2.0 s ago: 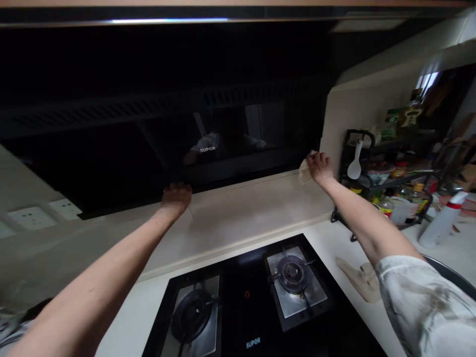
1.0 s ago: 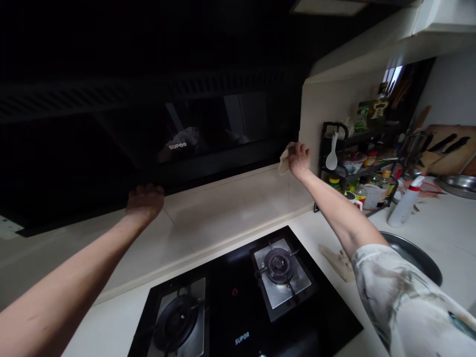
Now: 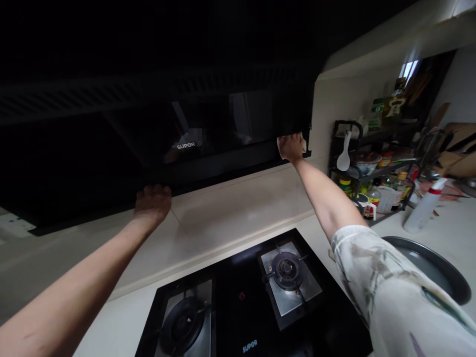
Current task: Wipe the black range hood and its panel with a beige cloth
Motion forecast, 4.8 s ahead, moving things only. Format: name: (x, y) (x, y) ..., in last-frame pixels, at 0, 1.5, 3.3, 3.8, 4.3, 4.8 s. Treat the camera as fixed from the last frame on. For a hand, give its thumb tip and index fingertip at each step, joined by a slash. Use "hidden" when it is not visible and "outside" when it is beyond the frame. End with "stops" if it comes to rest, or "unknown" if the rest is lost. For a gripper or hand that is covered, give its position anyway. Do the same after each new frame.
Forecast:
beige cloth: (290, 146) (285, 115) hidden hidden hidden (243, 168)
right hand: (283, 136)/(286, 135) (263, 122)/(267, 107) unknown

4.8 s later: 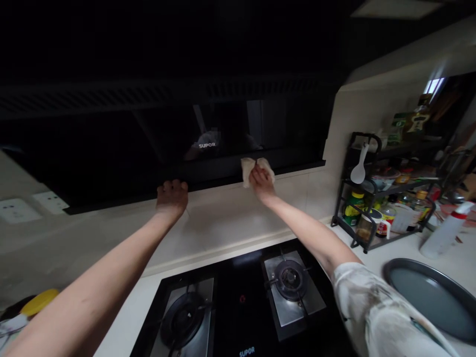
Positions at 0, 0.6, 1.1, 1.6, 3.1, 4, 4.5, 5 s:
beige cloth: (256, 171) (223, 178) (306, 165) (240, 177) (249, 176) (236, 163) (230, 198) (245, 242)
left hand: (181, 190)/(182, 188) (182, 190)/(185, 189) (183, 189)/(186, 187) (183, 190)/(186, 188) (182, 191)/(185, 188) (183, 190)/(188, 187) (197, 190)/(195, 186) (208, 217)/(208, 224)
right hand: (253, 180)/(247, 174) (219, 187)/(210, 182) (301, 172)/(296, 164) (234, 188)/(225, 178) (250, 177)/(245, 173) (241, 159)/(238, 158) (228, 181)/(225, 185) unknown

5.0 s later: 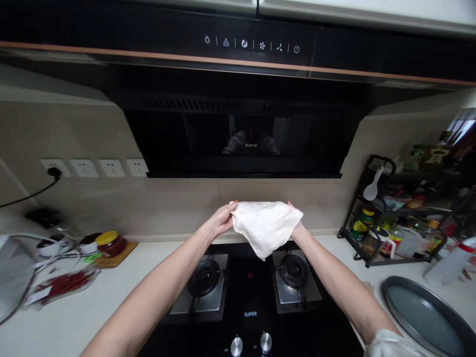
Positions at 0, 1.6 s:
beige cloth: (266, 224) (254, 203)

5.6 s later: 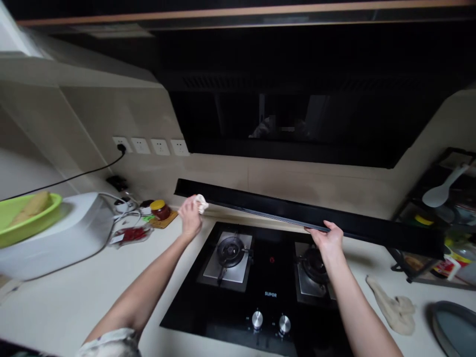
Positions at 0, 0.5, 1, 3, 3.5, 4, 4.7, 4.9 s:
beige cloth: (199, 203) (243, 228) (172, 222) (160, 246) (304, 251) (327, 259) (162, 254) (150, 257)
long black oil tray panel: (286, 211) (286, 233) (296, 249) (304, 268) (281, 271) (257, 274) (310, 272) (312, 272)
left hand: (200, 208)/(204, 203) (249, 228)/(250, 216) (182, 227)/(192, 215) (167, 250)/(177, 240) (315, 261)/(329, 249) (332, 267)/(343, 255) (162, 257)/(171, 251) (151, 259)/(154, 257)
right hand: (320, 221)/(319, 216) (304, 243)/(304, 235) (331, 268)/(327, 251) (333, 277)/(331, 258) unknown

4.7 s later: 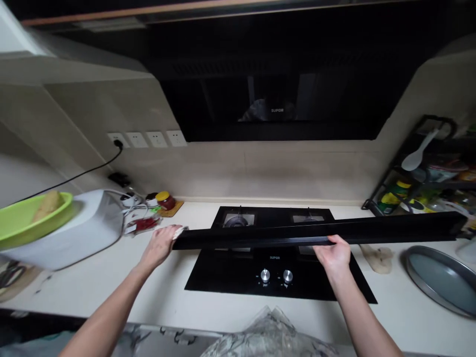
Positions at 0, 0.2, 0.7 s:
beige cloth: (176, 233) (165, 237) (168, 222)
long black oil tray panel: (305, 234) (306, 233) (290, 223)
left hand: (176, 235)/(183, 230) (167, 238)/(169, 237) (171, 221)/(171, 226)
right hand: (327, 237)/(324, 225) (329, 235)/(327, 222) (338, 222)/(330, 208)

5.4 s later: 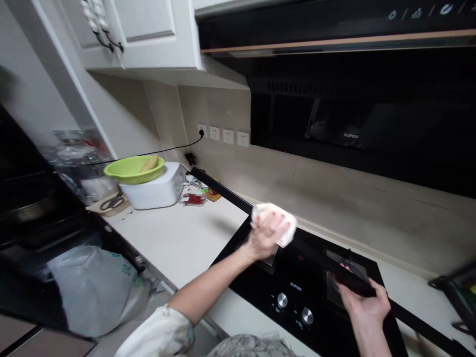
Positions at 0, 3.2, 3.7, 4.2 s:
beige cloth: (274, 222) (231, 170) (277, 208) (208, 165)
long black oil tray panel: (312, 252) (305, 233) hidden hidden
left hand: (276, 235)/(287, 224) (241, 185)/(236, 168) (278, 218)/(275, 201) (219, 167)/(220, 166)
right hand: (366, 280)/(358, 269) (356, 283)/(348, 271) unknown

